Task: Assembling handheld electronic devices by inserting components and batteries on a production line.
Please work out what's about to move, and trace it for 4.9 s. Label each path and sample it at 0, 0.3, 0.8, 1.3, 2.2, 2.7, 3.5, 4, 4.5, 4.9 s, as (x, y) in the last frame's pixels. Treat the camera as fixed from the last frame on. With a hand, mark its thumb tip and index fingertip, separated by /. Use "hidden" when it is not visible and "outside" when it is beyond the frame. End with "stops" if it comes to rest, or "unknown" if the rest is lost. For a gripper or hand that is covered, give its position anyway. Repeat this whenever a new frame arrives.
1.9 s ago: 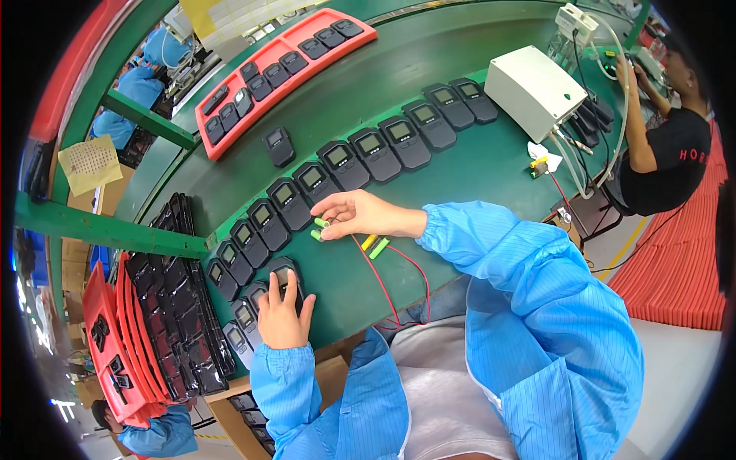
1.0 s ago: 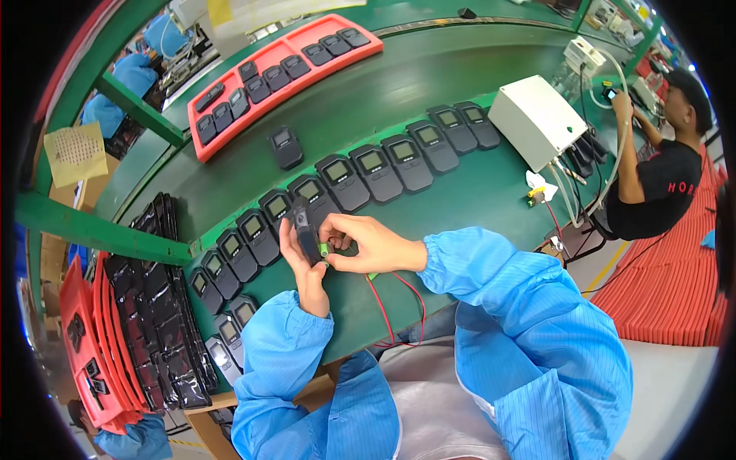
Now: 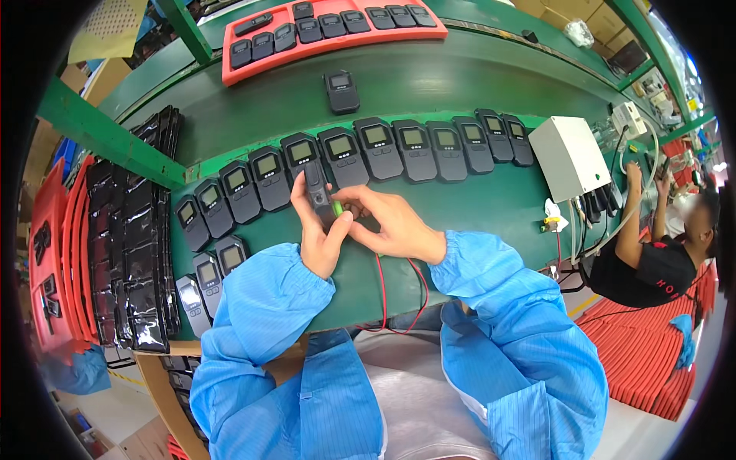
black handheld device with screen: (320, 197) (320, 195) (322, 196) (336, 197) (347, 193) stops
left hand: (346, 216)/(304, 174) (345, 211)/(305, 168) (341, 209)/(302, 167) (357, 218)/(332, 167) (348, 204)/(343, 178) (339, 199)/(340, 176) (347, 203)/(342, 176) (348, 204)/(343, 176) (338, 196)/(339, 174) (328, 191)/(338, 173)
right hand: (349, 229)/(342, 202) (348, 221)/(349, 200) (345, 231)/(346, 207) (351, 241)/(352, 199) (355, 198)/(341, 184) (354, 200)/(343, 187) unknown

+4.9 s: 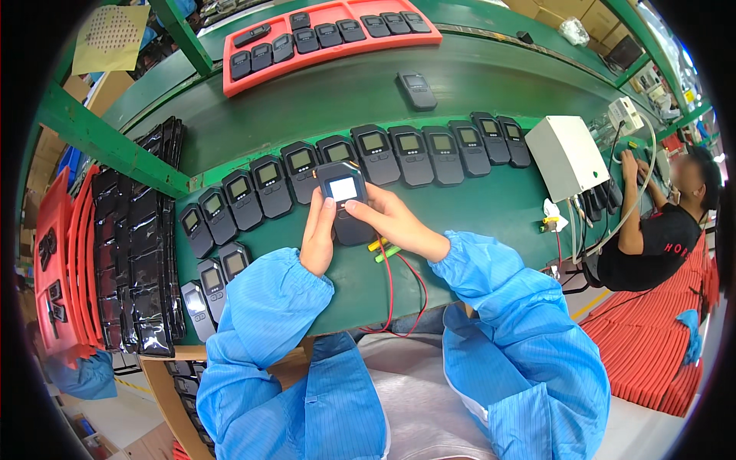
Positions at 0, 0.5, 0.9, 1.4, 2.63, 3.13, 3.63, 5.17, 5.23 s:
right hand: (350, 203)/(340, 195) (357, 194)/(340, 192) (357, 193)/(340, 194) (364, 184)/(342, 197) stops

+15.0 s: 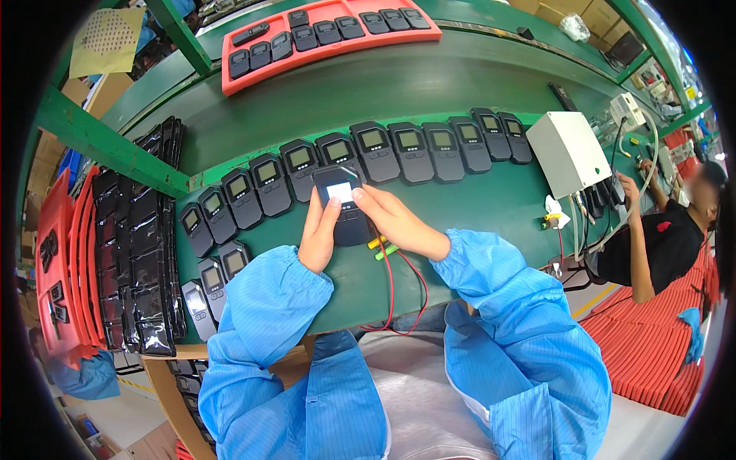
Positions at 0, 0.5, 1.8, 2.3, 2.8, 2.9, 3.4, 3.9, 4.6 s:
black handheld device with screen: hidden (343, 205) (346, 202) (347, 201) (342, 201) (341, 201) (344, 182) (394, 160) (435, 177)

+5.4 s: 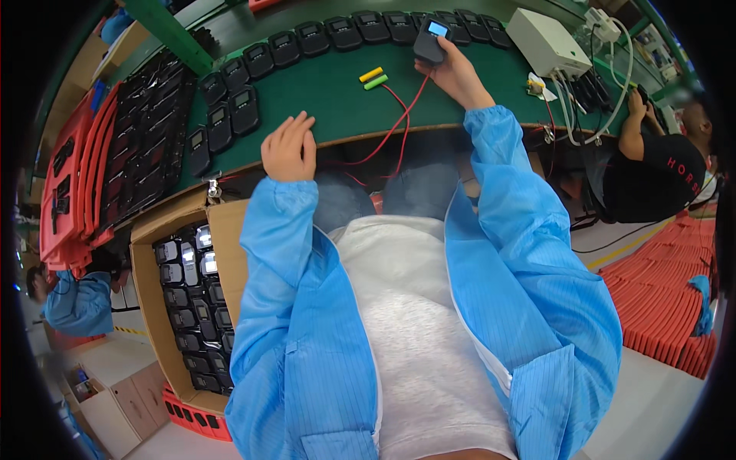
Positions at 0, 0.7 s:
black handheld device with screen: (432, 39) (420, 61)
left hand: (310, 137)/(309, 119) (319, 166)/(309, 149)
right hand: (440, 39)/(423, 41) (433, 55)/(417, 58)

